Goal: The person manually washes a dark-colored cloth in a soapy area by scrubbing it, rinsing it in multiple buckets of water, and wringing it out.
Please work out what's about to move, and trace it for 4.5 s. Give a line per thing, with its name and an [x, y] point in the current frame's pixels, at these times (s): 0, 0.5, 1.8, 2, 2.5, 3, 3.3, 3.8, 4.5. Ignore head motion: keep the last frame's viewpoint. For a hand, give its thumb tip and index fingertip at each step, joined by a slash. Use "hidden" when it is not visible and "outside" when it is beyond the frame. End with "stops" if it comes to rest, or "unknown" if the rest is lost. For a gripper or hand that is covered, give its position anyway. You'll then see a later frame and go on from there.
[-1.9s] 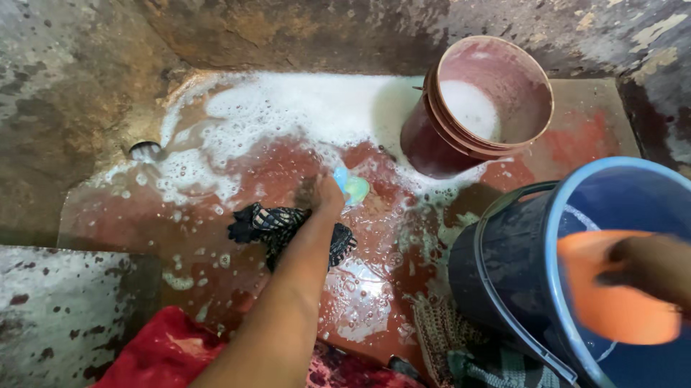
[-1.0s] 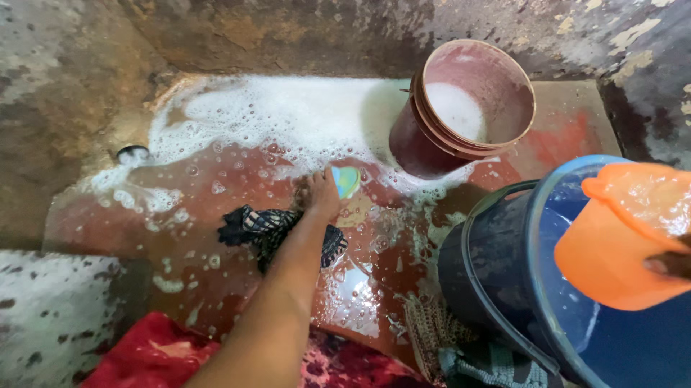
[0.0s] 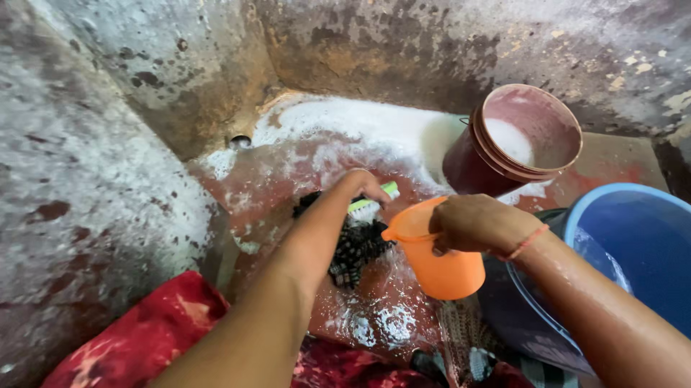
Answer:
orange plastic mug: [434, 250] [432, 229] [429, 231] [407, 202] [399, 174] [398, 175] [398, 175] [414, 171] [362, 144]
green and blue scrub brush: [374, 198] [351, 177] [334, 136] [310, 140] [282, 187] [262, 211] stops
dark patterned cloth: [351, 246] [351, 246] [351, 246] [351, 246] [351, 246] [334, 230] [355, 221] outside [561, 262]
left hand: [389, 206]/[376, 199] [344, 195]/[336, 188] [328, 156]/[315, 146] [308, 163]/[298, 150] [272, 185]/[264, 179] [292, 196]/[261, 176] [319, 221]/[313, 204] [411, 208]/[414, 197] [369, 175]/[356, 166]
right hand: [440, 253]/[445, 241] [452, 238]/[456, 233] [449, 240]/[453, 234] [422, 206]/[427, 208] [398, 195]/[400, 193] [346, 233]/[349, 213] [390, 195]/[394, 181] outside [564, 304]/[582, 289]

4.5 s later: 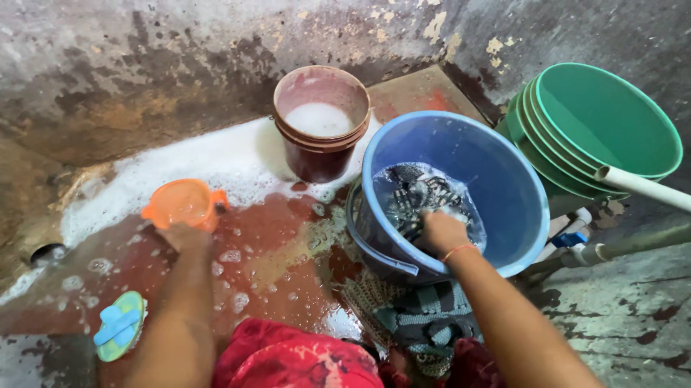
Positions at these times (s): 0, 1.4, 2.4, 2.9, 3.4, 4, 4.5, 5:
orange plastic mug: [184, 207] [140, 232] stops
dark patterned cloth: [419, 199] [343, 206] [302, 279] [281, 256] [315, 220] [330, 204] [303, 202] [251, 274]
large blue bucket: [451, 196] [324, 241] [244, 255] [255, 266] [257, 254] stops
left hand: [215, 228]/[199, 227] [227, 239]/[218, 238] [158, 226]/[154, 213] [178, 219]/[173, 201] [278, 255]/[287, 226] [272, 228]/[280, 213] [249, 195]/[236, 185] [286, 259]/[279, 251]
right hand: [415, 245]/[423, 223] [347, 184]/[354, 161] [281, 285]/[273, 277] [244, 246]/[233, 245] [306, 197]/[301, 174] [337, 163]/[335, 153] [320, 201]/[298, 179] [297, 270]/[282, 239]

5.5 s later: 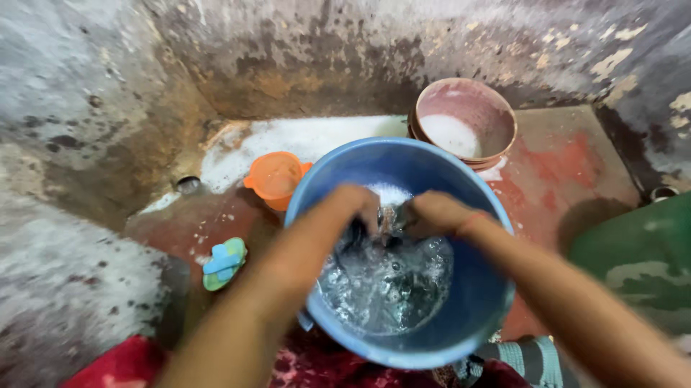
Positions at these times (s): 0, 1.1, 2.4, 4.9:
dark patterned cloth: [380, 235] [392, 251] [377, 250] [454, 202]
left hand: [371, 233]/[365, 213] [341, 205]/[338, 202] [366, 242]/[364, 235] [406, 102]/[408, 96]
right hand: [414, 236]/[415, 221] [491, 227]/[486, 222] [387, 241]/[389, 237] [483, 180]/[455, 168]

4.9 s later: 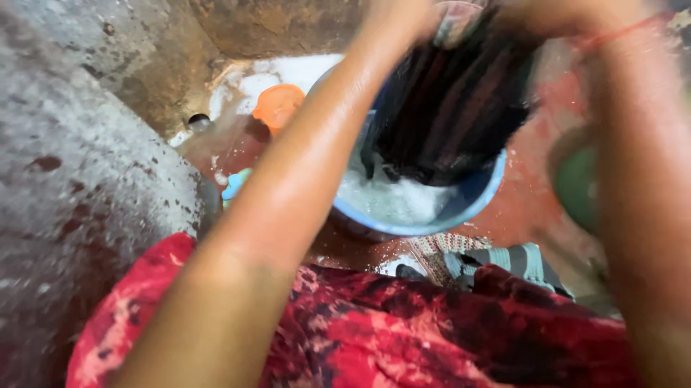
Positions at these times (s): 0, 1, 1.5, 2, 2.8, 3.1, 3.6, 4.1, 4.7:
dark patterned cloth: [453, 102] [460, 97] [407, 153] [428, 169] [414, 163] [451, 101] [403, 197] [429, 89] [413, 185]
right hand: [480, 70]/[454, 63] [548, 48]/[517, 50] [420, 148]/[394, 133] [386, 193]/[387, 193] [416, 160]/[402, 145] [488, 84]/[469, 49] [390, 178]/[386, 176] [494, 67]/[465, 60] [395, 174]/[375, 178]

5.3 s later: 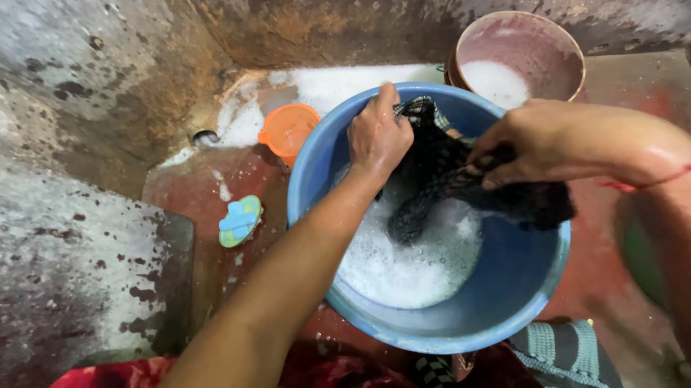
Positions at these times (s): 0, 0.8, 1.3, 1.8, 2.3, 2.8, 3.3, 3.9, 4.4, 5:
dark patterned cloth: [445, 172] [421, 200] [411, 216] [403, 188] [429, 180] [487, 211] [459, 217] [469, 230] [454, 236] [466, 217]
left hand: [398, 121]/[397, 103] [411, 145]/[406, 147] [391, 213]/[389, 207] [417, 193]/[416, 178] [424, 166]/[414, 153] [449, 210]/[446, 193] [433, 201]/[426, 190] [444, 231]/[435, 205] [459, 220]/[458, 216] [451, 195]/[448, 193]
right hand: [486, 189]/[465, 167] [436, 211]/[428, 207] [424, 241]/[412, 212] [416, 196]/[418, 166] [473, 143]/[484, 130] [624, 102]/[576, 113] [506, 182]/[512, 178] [480, 206]/[499, 185] [457, 230]/[478, 189] [470, 217]/[478, 177]

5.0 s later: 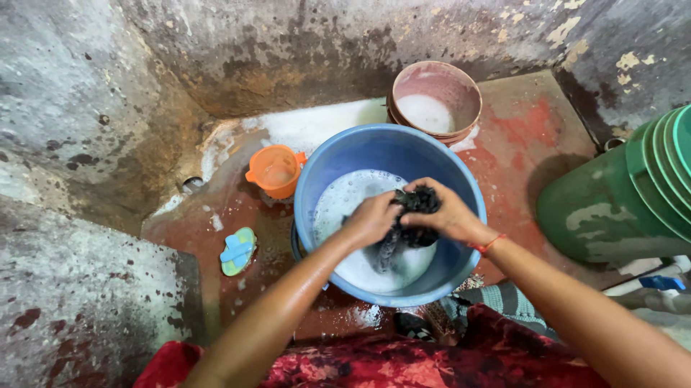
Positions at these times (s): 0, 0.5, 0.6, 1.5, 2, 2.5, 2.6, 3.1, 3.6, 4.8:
dark patterned cloth: [408, 219] [418, 214] [423, 211] [370, 199] [366, 234] [398, 163] [381, 189] [368, 203] [396, 165] [376, 214]
left hand: [396, 205]/[394, 204] [393, 220]/[392, 210] [400, 222]/[397, 207] [349, 162]/[350, 124] [338, 158]/[352, 119] [347, 158]/[355, 124] [344, 159]/[355, 124] [343, 161]/[356, 126] [344, 155]/[355, 124] [344, 153]/[357, 118]
right hand: [409, 218]/[411, 190] [420, 201]/[425, 181] [419, 198]/[426, 179] [364, 195]/[370, 169] [354, 226]/[349, 211] [424, 155]/[416, 129] [393, 193]/[387, 163] [369, 212]/[365, 200] [421, 164]/[412, 130] [386, 225]/[382, 210]

